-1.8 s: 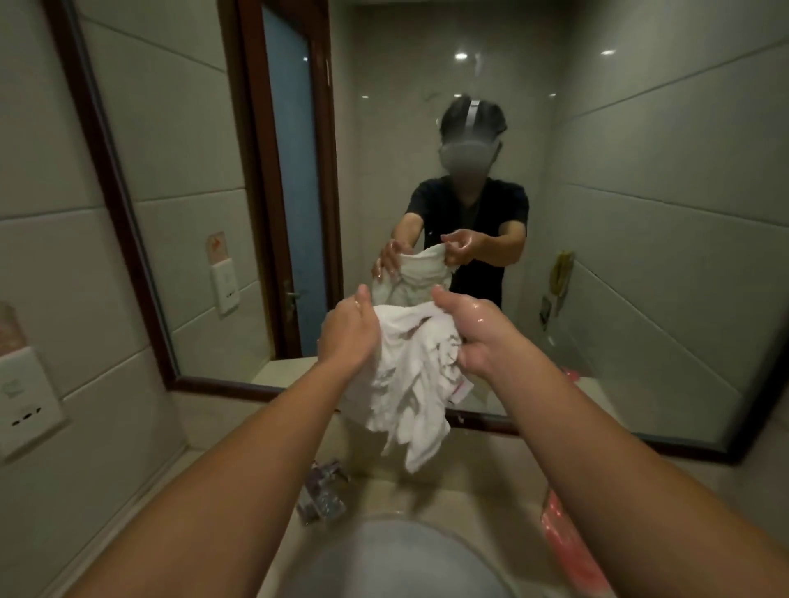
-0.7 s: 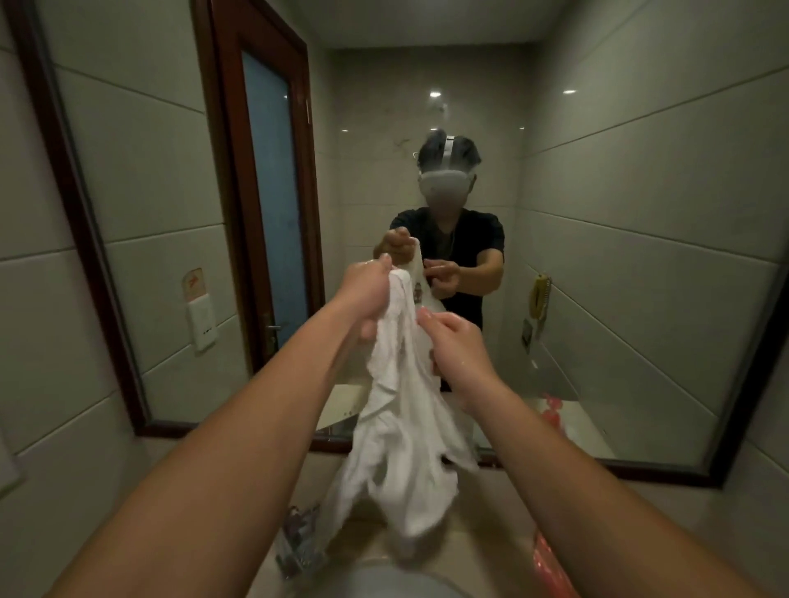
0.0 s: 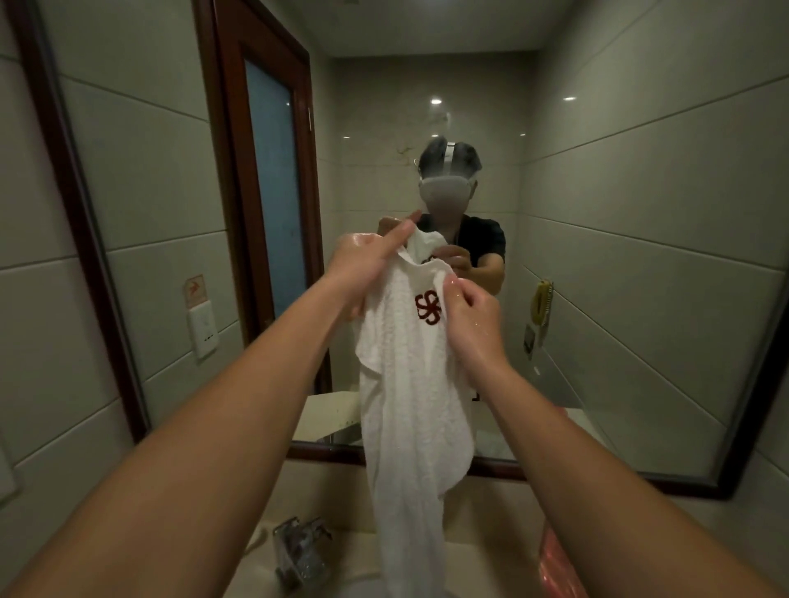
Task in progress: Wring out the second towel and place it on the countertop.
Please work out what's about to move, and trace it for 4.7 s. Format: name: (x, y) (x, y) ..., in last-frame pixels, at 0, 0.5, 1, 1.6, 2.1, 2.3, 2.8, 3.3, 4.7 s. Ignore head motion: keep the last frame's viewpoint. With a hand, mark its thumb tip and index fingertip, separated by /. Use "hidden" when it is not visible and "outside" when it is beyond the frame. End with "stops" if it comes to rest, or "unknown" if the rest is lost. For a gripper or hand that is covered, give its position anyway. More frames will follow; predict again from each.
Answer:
white towel with red logo: (411, 395) (422, 422) (423, 407) (428, 426) (403, 466) (408, 476) (408, 493) (436, 462) (413, 452)
left hand: (414, 216)/(406, 254) (409, 225)/(429, 263) (409, 264)/(449, 283) (399, 256)/(438, 289) (356, 357)/(439, 406) (357, 344)/(425, 397) (373, 377)/(413, 422) (393, 367)/(449, 400) (396, 374)/(390, 392)
right hand: (449, 274)/(429, 287) (437, 251)/(414, 266) (437, 235)/(429, 240) (434, 343)/(413, 359) (421, 350)/(404, 377) (423, 390)/(398, 407) (410, 367)/(394, 391) (452, 384)/(458, 401) (471, 495)/(438, 487)

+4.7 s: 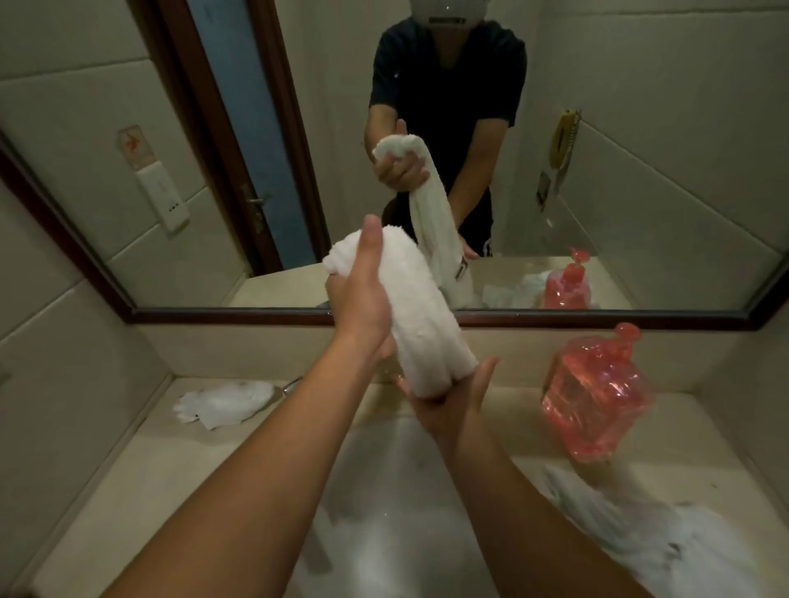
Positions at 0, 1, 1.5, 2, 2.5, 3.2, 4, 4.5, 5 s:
white towel with red logo: (413, 308) (406, 370) (385, 440) (329, 459) (325, 471) (346, 470) (346, 464) (325, 464) (367, 441)
left hand: (380, 210)/(380, 242) (425, 327)/(399, 327) (347, 384)/(341, 388) (308, 419)/(302, 428) (308, 436)/(307, 441) (311, 435)/(326, 449) (313, 444)/(319, 452) (280, 452)/(297, 461) (317, 431)/(334, 434)
right hand: (480, 346)/(444, 341) (440, 279)/(411, 280) (415, 391)/(379, 428) (345, 380)/(349, 406) (337, 356)/(323, 386) (368, 433)/(369, 444) (347, 431)/(345, 434) (329, 426)/(331, 437) (366, 409)/(369, 416)

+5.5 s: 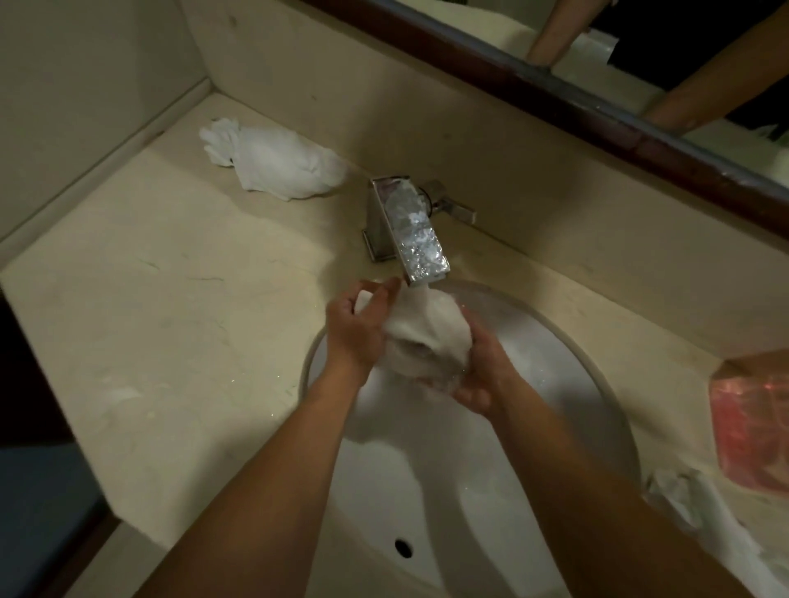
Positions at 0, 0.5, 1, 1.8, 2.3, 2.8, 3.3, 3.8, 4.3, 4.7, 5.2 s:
white towel with red logo: (425, 333) (436, 339) (414, 334) (427, 328) (414, 333) (425, 325) (405, 315) (415, 347) (415, 318) (424, 325) (425, 320)
left hand: (396, 285)/(394, 298) (388, 282)/(381, 303) (394, 268)/(404, 290) (401, 275)/(397, 292) (366, 286)/(385, 298) (408, 287)/(404, 298) (386, 269)/(407, 293) (372, 275)/(411, 301) (376, 258)/(403, 282) (377, 261)/(409, 278) (381, 260)/(382, 273)
right hand: (456, 303)/(419, 322) (459, 340)/(467, 325) (437, 332)/(415, 354) (461, 291)/(433, 293) (441, 303)/(438, 328) (463, 307)/(456, 323) (416, 287)/(416, 299) (473, 285)/(459, 302) (447, 285)/(436, 299) (479, 292)/(434, 304) (477, 283)/(444, 294)

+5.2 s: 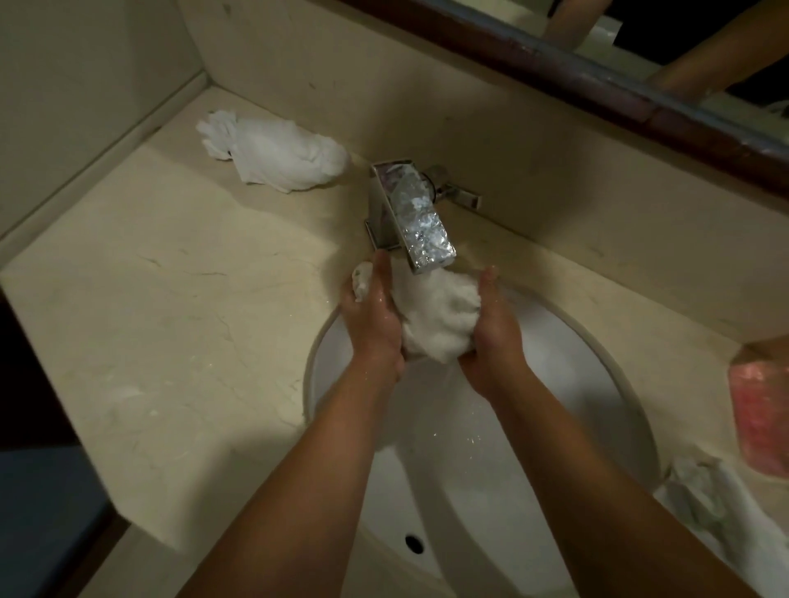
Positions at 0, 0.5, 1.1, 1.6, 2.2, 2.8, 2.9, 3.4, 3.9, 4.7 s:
white towel with red logo: (432, 311) (461, 314) (415, 307) (389, 303) (449, 306) (426, 307) (413, 307) (426, 309) (468, 316) (432, 313)
left hand: (385, 248)/(386, 264) (390, 244)/(422, 265) (367, 247)/(389, 271) (322, 252)/(356, 269) (393, 243)/(416, 252) (389, 260)/(391, 273) (372, 257)/(382, 272) (390, 243)/(399, 262) (416, 265)/(438, 277) (385, 249)/(409, 269)
right hand: (485, 271)/(451, 283) (530, 269)/(477, 277) (483, 269)/(411, 291) (443, 247)/(377, 270) (505, 269)/(471, 274) (465, 267)/(444, 277) (458, 260)/(435, 270) (468, 263)/(449, 276) (525, 285)/(496, 287) (494, 269)/(463, 287)

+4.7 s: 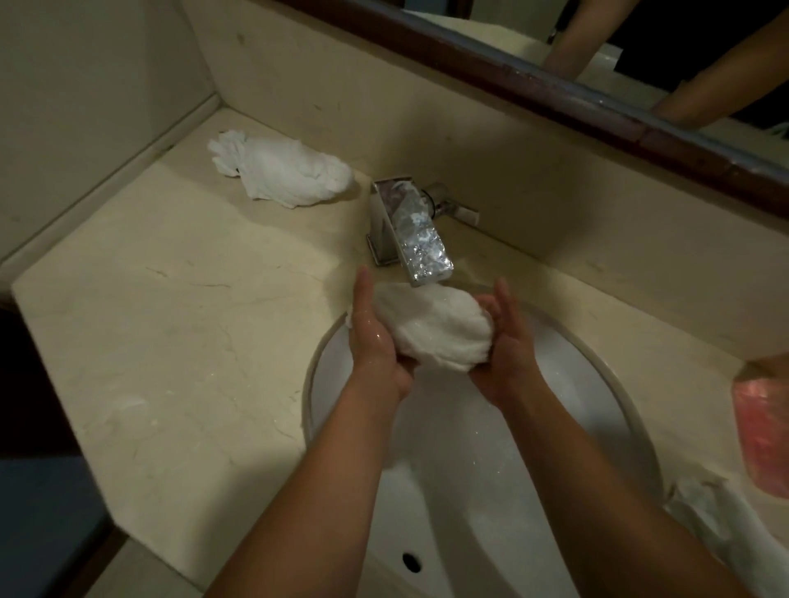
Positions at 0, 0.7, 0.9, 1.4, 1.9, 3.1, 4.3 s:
white towel with red logo: (432, 325) (427, 322) (432, 323) (418, 321) (463, 323) (435, 329) (417, 317)
left hand: (385, 262)/(409, 283) (376, 270)/(400, 285) (396, 267)/(408, 282) (381, 268)/(403, 276) (391, 267)/(453, 277) (395, 273)/(411, 285) (367, 269)/(405, 276)
right hand: (493, 283)/(461, 300) (463, 282)/(438, 290) (470, 285)/(439, 293) (457, 281)/(420, 287) (510, 293)/(473, 289) (476, 297)/(448, 291) (463, 280)/(439, 282)

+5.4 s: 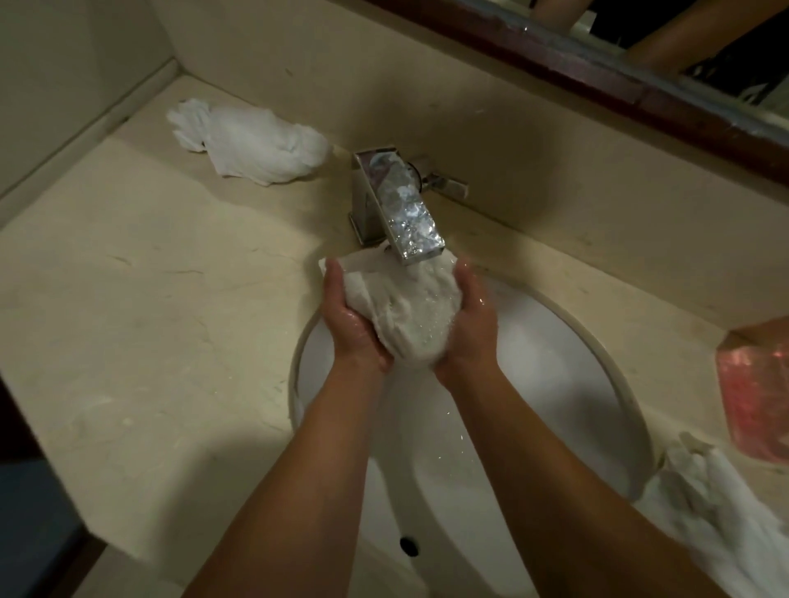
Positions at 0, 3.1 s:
left hand: (340, 257)/(396, 252) (360, 241)/(383, 264)
right hand: (449, 258)/(428, 264) (455, 278)/(443, 282)

